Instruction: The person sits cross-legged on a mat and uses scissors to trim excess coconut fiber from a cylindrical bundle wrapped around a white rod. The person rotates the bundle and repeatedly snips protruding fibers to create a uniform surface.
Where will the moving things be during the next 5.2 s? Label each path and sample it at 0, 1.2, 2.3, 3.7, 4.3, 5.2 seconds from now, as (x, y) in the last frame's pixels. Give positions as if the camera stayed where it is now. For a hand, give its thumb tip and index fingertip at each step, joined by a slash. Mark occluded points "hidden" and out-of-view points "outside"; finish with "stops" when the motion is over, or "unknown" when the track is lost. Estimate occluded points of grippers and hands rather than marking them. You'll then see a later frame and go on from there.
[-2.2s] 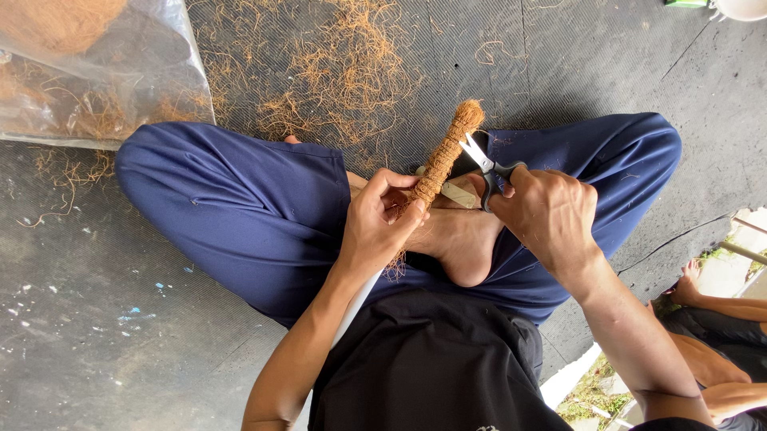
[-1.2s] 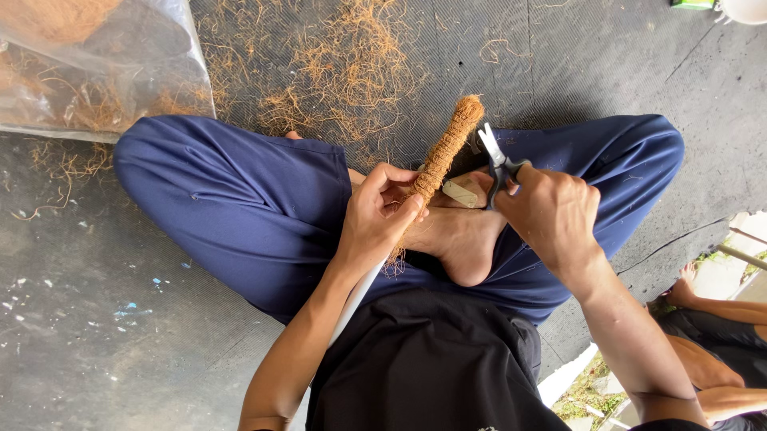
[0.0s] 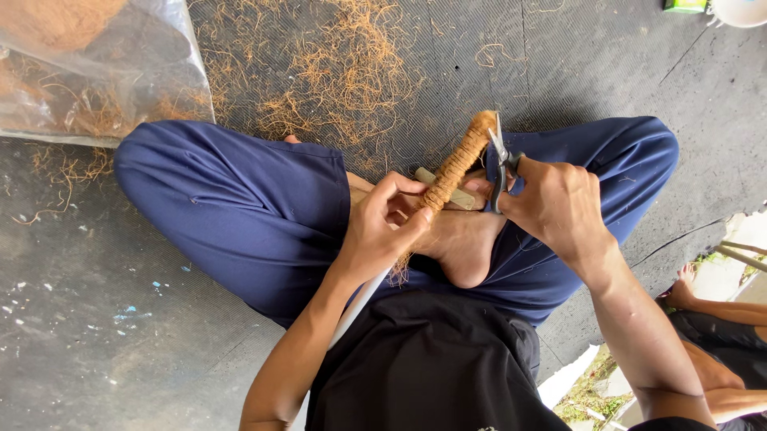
white rod wrapped in coconut fiber: (436, 195) (429, 227) (416, 202) (418, 205) (418, 206) (423, 202)
black-handled scissors: (503, 162) (528, 174) (497, 159) stops
left hand: (429, 212)/(423, 194) (417, 234)/(424, 221) (398, 205)/(415, 194) (398, 204)/(420, 195) (400, 204)/(420, 194) (406, 204)/(422, 191)
right hand: (491, 185)/(524, 189) (522, 216)/(570, 188) (509, 169)/(537, 140) (512, 161)/(530, 171) (515, 161)/(535, 173) (515, 167)/(533, 174)

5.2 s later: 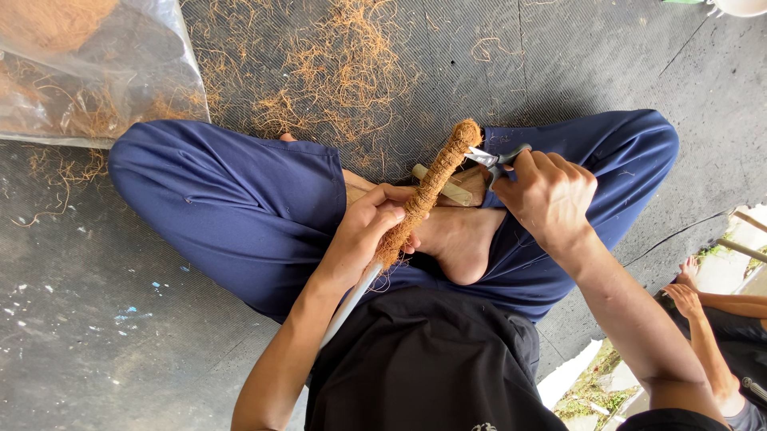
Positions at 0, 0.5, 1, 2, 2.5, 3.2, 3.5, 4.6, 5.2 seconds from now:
white rod wrapped in coconut fiber: (418, 207) (421, 203) (424, 201) (427, 199) (428, 198) (428, 193) stops
black-handled scissors: (495, 163) (495, 158) (496, 157) (499, 162) (500, 160) (500, 158) (501, 155) (455, 224) (451, 221)
left hand: (401, 209)/(417, 196) (412, 213)/(416, 197) (418, 217)/(416, 197) (424, 218)/(413, 194) (426, 220)/(416, 196) (426, 214)/(414, 197) (425, 212)/(412, 190) stops
right hand: (510, 171)/(528, 177) (509, 173)/(521, 170) (501, 169)/(523, 160) (482, 167)/(529, 190) (491, 165)/(529, 188) (505, 167)/(533, 186) (482, 162)/(527, 181) (493, 234)/(499, 282) (484, 232)/(492, 273)

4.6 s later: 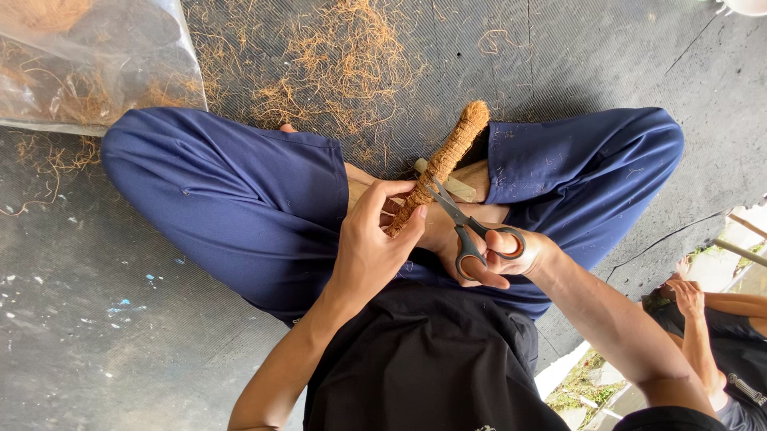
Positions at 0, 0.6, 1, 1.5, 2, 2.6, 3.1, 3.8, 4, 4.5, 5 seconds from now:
black-handled scissors: (463, 220) (459, 217) (468, 234) (456, 220) (450, 225) (446, 218) (438, 232) (445, 220) (444, 221) (462, 233) (468, 186)
left hand: (424, 209)/(410, 185) (427, 210)/(413, 186) (427, 211)/(416, 187) (430, 212)/(417, 189) (429, 210)/(415, 187) (430, 209)/(415, 187) (429, 208)/(414, 184) (430, 207)/(414, 184) (429, 207)/(414, 183) (416, 197)/(410, 177) (414, 195)/(414, 179)
right hand: (503, 232)/(507, 281) (493, 230)/(499, 272) (514, 249)/(506, 294) (495, 237)/(491, 276) (482, 249)/(471, 290) (468, 248)/(460, 285) (464, 266)/(471, 276) (465, 251)/(462, 283) (463, 253)/(461, 286) (455, 281)/(449, 285) (467, 194)/(504, 206)

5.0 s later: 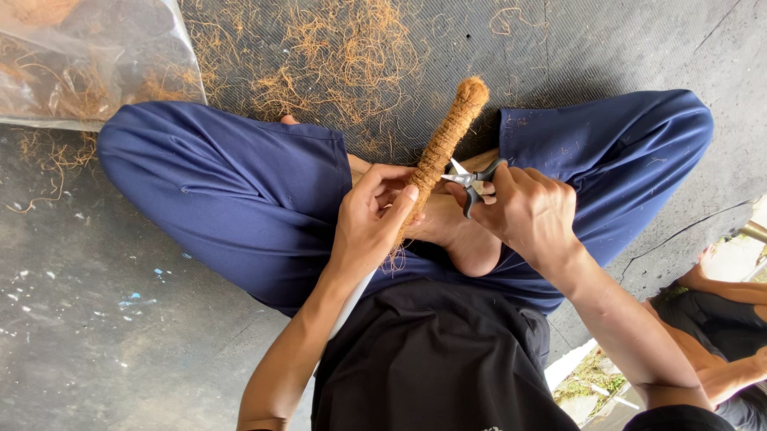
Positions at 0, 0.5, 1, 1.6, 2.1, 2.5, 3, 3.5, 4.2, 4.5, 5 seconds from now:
black-handled scissors: (471, 180) (471, 178) (466, 182) (475, 171) (467, 173) (472, 167) (479, 163) (469, 163) stops
left hand: (416, 190)/(416, 174) (404, 183)/(413, 167) (406, 184)/(421, 178) (416, 197)/(421, 188) (419, 195)/(417, 183) (413, 189)/(415, 179) (412, 189)/(417, 180) (399, 182)/(422, 184) (401, 177)/(430, 177) (401, 175)/(429, 177) (396, 170)/(427, 174)
right hand: (469, 188)/(508, 199) (479, 191)/(497, 165) (482, 189)/(502, 202) (481, 186)/(503, 179) (477, 197)/(500, 170) (487, 179)/(503, 189) (471, 172)/(510, 190) (482, 168)/(499, 180) (481, 168)/(495, 185) (474, 182)/(490, 159) (470, 172)/(491, 167)

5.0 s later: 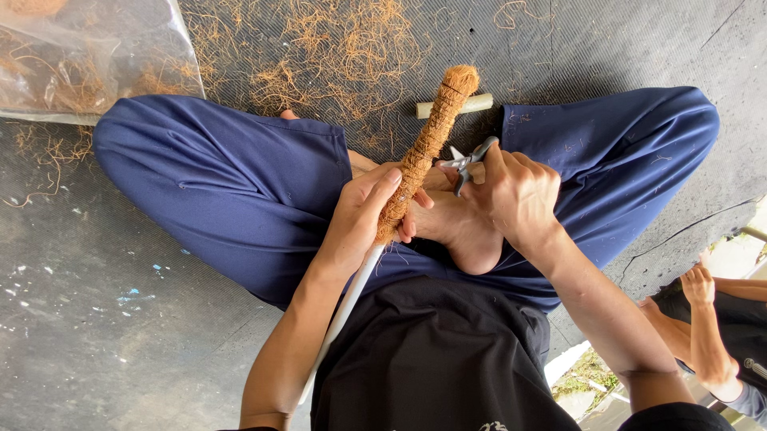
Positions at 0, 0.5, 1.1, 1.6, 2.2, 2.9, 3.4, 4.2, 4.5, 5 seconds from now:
black-handled scissors: (465, 162) (465, 161) (464, 159) (460, 162) (492, 147) (500, 132) (507, 129) (509, 134) (511, 145) (489, 164)
left hand: (394, 169)/(426, 173) (392, 169)/(432, 169) (391, 164)/(422, 173) (394, 166)/(418, 174) (405, 169)/(423, 171) (413, 174)/(425, 176) stops
right hand: (471, 170)/(492, 166) (481, 168)/(492, 178) (478, 172)/(496, 182) (478, 173)/(497, 187) (514, 149)/(538, 160) (532, 112)/(585, 128) (572, 84)/(599, 121) (552, 107)/(591, 141) (532, 143)/(585, 158) (502, 190)/(550, 193)

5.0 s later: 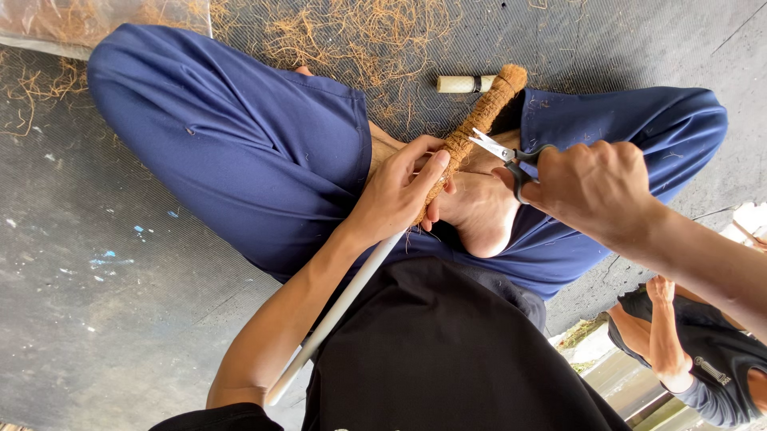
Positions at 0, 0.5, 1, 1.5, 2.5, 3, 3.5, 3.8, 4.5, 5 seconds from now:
white rod wrapped in coconut fiber: (452, 154) (450, 152) (456, 152) (437, 183) (431, 159) (428, 145) (390, 289) (419, 341) (529, 156) (574, 87)
black-handled scissors: (512, 157) (505, 154) (512, 153) (601, 97) (420, 58) (718, 98) hidden hidden (740, 254) (681, 160)
pale stick spool with black thread: (473, 84) (473, 84) (473, 84) (473, 84) (569, 68) (669, 52) hidden hidden (682, 230) (680, 129)
left hand: (447, 157)/(456, 159) (446, 157)/(449, 163) (442, 163)/(453, 166) (429, 181)/(441, 190) unknown
right hand: (523, 183)/(571, 190) (525, 179)/(554, 186) (494, 175)/(550, 179) (553, 87)/(601, 73) (433, 93)/(445, 45) (650, 89)/(698, 72) unknown

